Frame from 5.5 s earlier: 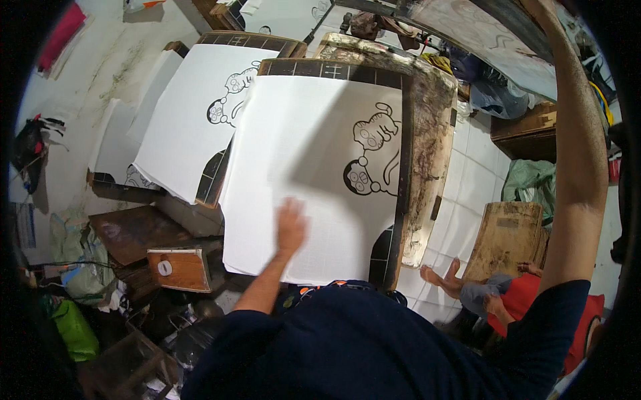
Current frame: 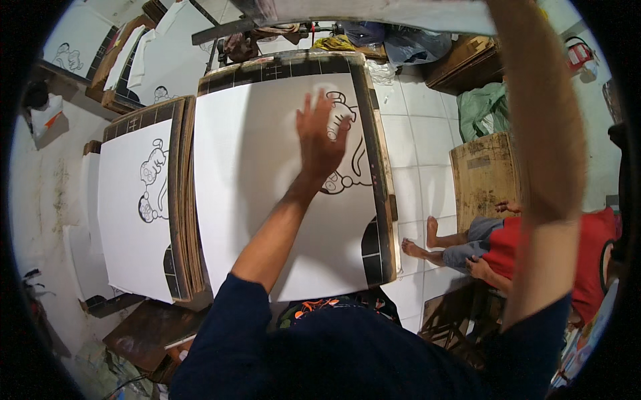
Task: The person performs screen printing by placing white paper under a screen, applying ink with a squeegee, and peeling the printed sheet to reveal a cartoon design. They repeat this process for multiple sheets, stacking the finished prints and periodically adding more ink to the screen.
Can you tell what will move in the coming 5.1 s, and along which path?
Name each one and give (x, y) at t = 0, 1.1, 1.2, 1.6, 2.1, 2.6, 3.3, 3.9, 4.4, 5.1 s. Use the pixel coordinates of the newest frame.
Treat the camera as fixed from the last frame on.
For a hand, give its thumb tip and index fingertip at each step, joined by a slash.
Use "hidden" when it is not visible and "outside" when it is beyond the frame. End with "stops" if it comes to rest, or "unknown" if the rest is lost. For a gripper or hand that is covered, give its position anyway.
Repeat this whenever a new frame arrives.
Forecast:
wooden screen printing frame: (401, 10) (358, 148) stops
wooden squeegee: hidden (337, 190) (339, 176) (341, 180) (340, 185) (345, 167) (335, 129) (330, 104) (337, 147) (339, 167)
board with white cartoon-printed sheet: (290, 180) (282, 190) stops
left hand: (345, 119)/(332, 94) (315, 231)/(275, 205) (315, 231)/(276, 205) (317, 230)/(277, 205) (316, 229)/(278, 205) (316, 228)/(278, 204) (316, 235)/(279, 210) stops
right hand: outside (343, 190)/(338, 179) (345, 181)/(341, 169) (346, 189)/(344, 177) (341, 191)/(341, 179) (350, 175)/(349, 164) (343, 136)/(334, 124) (339, 111)/(330, 101) (344, 151)/(336, 141) (347, 171)/(338, 159)

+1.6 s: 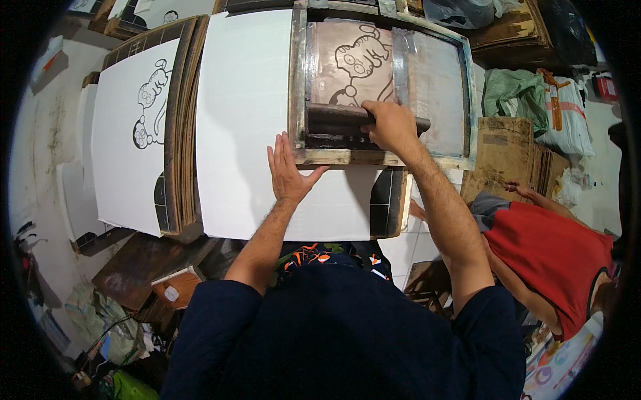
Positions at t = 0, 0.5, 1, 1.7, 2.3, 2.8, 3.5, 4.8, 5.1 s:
wooden squeegee: (363, 117) (360, 124) (371, 104) (362, 64) (362, 38) (363, 83) (362, 104) (365, 96) (356, 8)
right hand: (366, 128)/(366, 115) (360, 130)/(362, 117) (374, 114)/(376, 102) (370, 73)/(363, 58) (371, 46)/(363, 34) (370, 88)/(363, 77) (369, 109)/(363, 95) (369, 101)/(368, 86) (363, 14)/outside

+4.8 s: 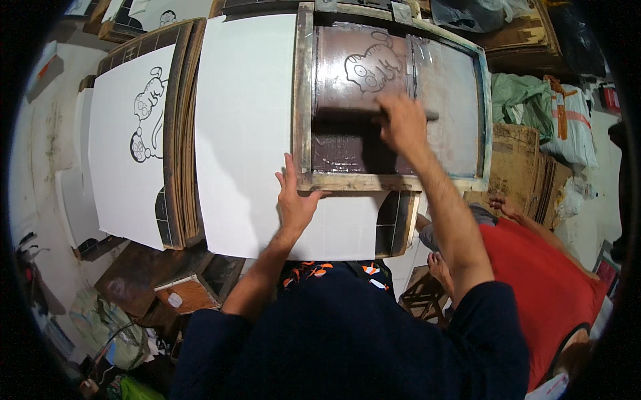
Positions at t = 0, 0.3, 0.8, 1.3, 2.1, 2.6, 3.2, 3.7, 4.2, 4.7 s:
wooden screen printing frame: (396, 100) (393, 100) (396, 100) (395, 100) (439, 27) outside outside outside outside outside
wooden squeegee: (375, 113) (366, 13) (383, 81) (378, 50) (484, 23) hidden hidden hidden hidden hidden
board with white cartoon-printed sheet: (132, 142) (132, 142) (132, 142) (132, 142) (132, 142) (141, 142) (135, 154) (279, 163) (303, 135) (306, 132)
left hand: (323, 189)/(283, 154) (322, 193)/(284, 158) (323, 190)/(284, 155) (322, 192)/(285, 155) (307, 108)/(228, 43) (191, 220)/(179, 209) (198, 193)/(203, 163) (259, 229)/(233, 222) (222, 205)/(212, 206) (222, 205)/(210, 208)
right hand: (379, 119)/(379, 103) (373, 20)/(370, 3) (391, 91)/(384, 74) (382, 60)/(379, 41) (493, 46)/(534, 35) unknown

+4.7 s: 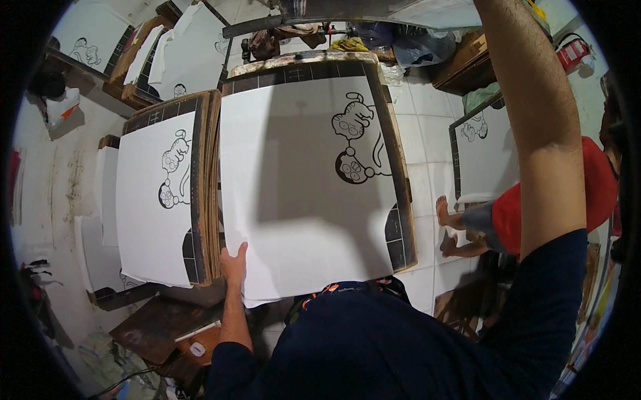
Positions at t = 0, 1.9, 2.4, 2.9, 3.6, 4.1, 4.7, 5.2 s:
wooden screen printing frame: (401, 10) hidden hidden hidden (375, 139) stops
wooden squeegee: hidden hidden hidden hidden (362, 169) (357, 155) (350, 111) (353, 114)
board with white cartoon-printed sheet: (311, 180) (307, 157) (309, 158) (305, 177) stops
left hand: (245, 244)/(234, 250) (329, 81)/(311, 66) (368, 144)/(366, 130) (383, 151)/(372, 127) (333, 213)/(301, 190) (334, 219)/(301, 194) (332, 223)/(301, 199) (330, 222)/(301, 196)

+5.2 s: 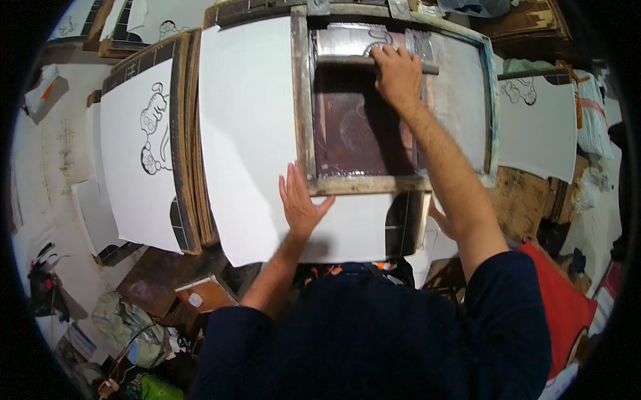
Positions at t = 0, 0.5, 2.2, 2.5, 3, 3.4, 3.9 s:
wooden screen printing frame: (396, 103) (397, 101) (397, 105) (400, 103) (452, 25) (536, 10) hidden
wooden squeegee: (376, 65) (375, 169) (372, 41) (379, 183) outside hidden hidden
left hand: (330, 194)/(297, 166) (330, 186)/(295, 158) (328, 200)/(294, 169) (327, 192)/(296, 159) (233, 138)/(193, 113) (198, 220)/(188, 209) (203, 202)/(205, 178)
right hand: (379, 74)/(374, 54) (382, 176)/(375, 162) (377, 51)/(370, 31) (390, 193)/(380, 171) (499, 23)/(540, 0) unknown

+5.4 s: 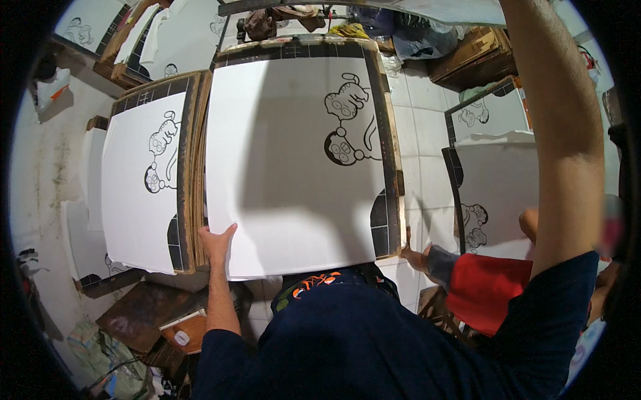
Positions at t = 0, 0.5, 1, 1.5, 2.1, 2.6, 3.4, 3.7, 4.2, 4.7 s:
wooden screen printing frame: (411, 10) (408, 37) (373, 124) (377, 126) (377, 126) (377, 126) (377, 126) hidden hidden hidden
wooden squeegee: hidden (390, 5) (353, 180) (359, 181) (359, 181) (359, 181) hidden hidden hidden hidden
left hand: (234, 225)/(209, 227) (282, 159)/(265, 142) (288, 187)/(303, 186) (301, 245)/(299, 245) (438, 174)/(436, 175) (447, 100)/(447, 104) outside (336, 3)/(337, 6) (334, 13)/(339, 16) (315, 4)/(319, 7)
right hand: outside (380, 6)/(413, 3) (346, 192)/(348, 176) (462, 154)/(463, 149) (459, 183)/(459, 185) (468, 79)/(466, 80) (375, 20)/(380, 25) (309, 16)/(310, 21) (294, 21)/(297, 24) (292, 10)/(292, 10)

